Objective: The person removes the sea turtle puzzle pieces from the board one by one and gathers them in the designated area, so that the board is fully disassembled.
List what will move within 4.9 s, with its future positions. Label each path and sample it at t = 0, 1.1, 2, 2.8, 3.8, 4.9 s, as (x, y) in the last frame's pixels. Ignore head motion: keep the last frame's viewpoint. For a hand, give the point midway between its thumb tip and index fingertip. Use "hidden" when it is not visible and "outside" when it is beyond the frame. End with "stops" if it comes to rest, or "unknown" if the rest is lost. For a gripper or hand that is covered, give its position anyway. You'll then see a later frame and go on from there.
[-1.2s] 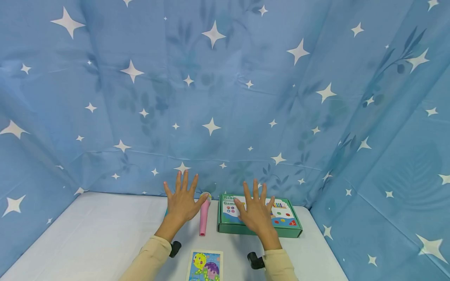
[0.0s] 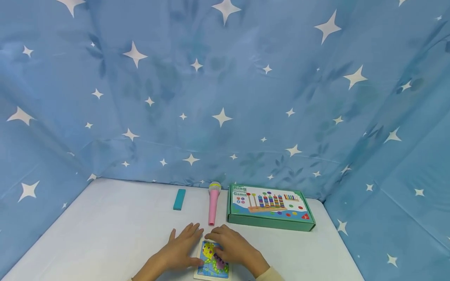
blue and yellow turtle face corner puzzle piece: (207, 248) (205, 250) (206, 250) (206, 248) (243, 245) hidden
right hand: (212, 245) (208, 252) (207, 252) (207, 250) (244, 244) (216, 251)

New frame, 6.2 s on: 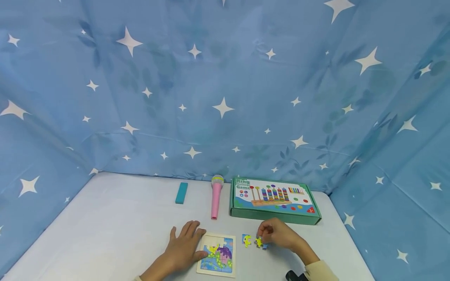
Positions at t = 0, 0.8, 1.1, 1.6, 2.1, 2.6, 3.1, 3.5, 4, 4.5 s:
blue sky corner puzzle piece with purple tip: (228, 244) (228, 244) (228, 244) (227, 243) (228, 242) (249, 235) (275, 243) stops
right hand: (263, 241) (262, 240) (243, 241) (229, 246) (228, 244) (251, 236) (278, 242) (278, 241) (276, 241) (219, 253)

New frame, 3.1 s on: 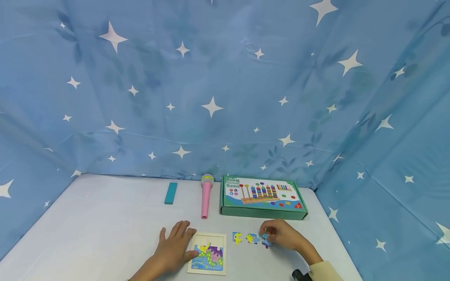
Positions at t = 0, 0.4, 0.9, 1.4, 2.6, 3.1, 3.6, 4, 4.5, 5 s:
blue and yellow turtle neck edge puzzle piece: (200, 250) (200, 250) (200, 250) (200, 250) (199, 250) (232, 247) (236, 250) (236, 250) (236, 250) hidden
right hand: (267, 238) (267, 237) (265, 237) (210, 252) (201, 250) (234, 249) (240, 252) (240, 252) (241, 251) (212, 250)

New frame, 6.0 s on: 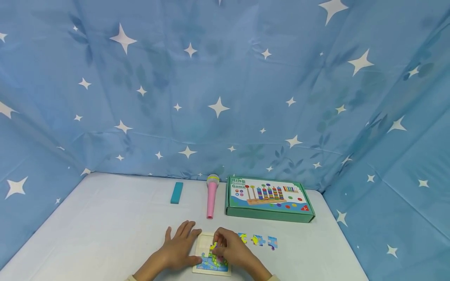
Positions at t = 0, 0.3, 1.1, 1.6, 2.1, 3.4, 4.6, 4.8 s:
yellow, green and purple center puzzle piece: (214, 249) (218, 247) (260, 253) stops
purple turtle shell edge puzzle piece: (223, 252) (223, 252) (223, 252) (223, 252) (223, 252) (222, 251) (259, 251) (276, 254)
right hand: (216, 249) (221, 247) (262, 251) (260, 253) (261, 252) (221, 256) (259, 252) (277, 257)

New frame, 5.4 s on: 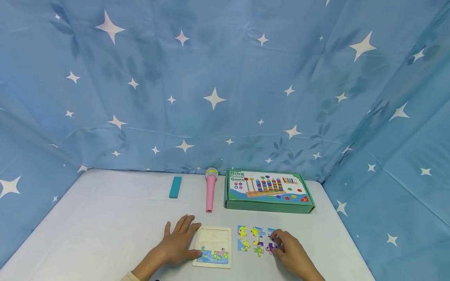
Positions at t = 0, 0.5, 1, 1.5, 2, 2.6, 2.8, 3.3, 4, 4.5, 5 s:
blue water corner puzzle piece: (203, 258) (203, 258) (203, 258) (201, 254) (202, 255) (225, 253) (243, 261) (243, 261) (243, 261) hidden hidden
right hand: (275, 247) (270, 244) (211, 252) (204, 256) (204, 255) (228, 251) (243, 257) (244, 260) (244, 258) (213, 256) (213, 260)

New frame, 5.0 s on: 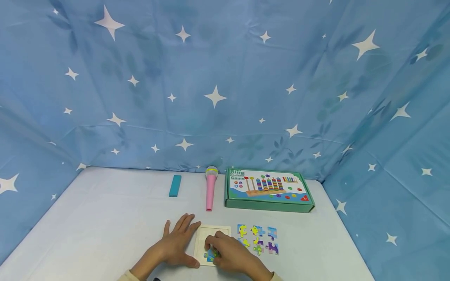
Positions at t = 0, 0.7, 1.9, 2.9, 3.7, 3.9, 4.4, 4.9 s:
blue water edge puzzle piece with green flipper: (211, 255) (228, 256) (257, 261) hidden (261, 261) stops
blue, pink and green corner puzzle piece: (222, 256) (222, 256) (222, 256) (223, 256) (223, 255) (224, 255) (268, 256) (275, 262)
right hand: (213, 259) (231, 259) (258, 263) (224, 257) (223, 257) (223, 257) (266, 255) (274, 261)

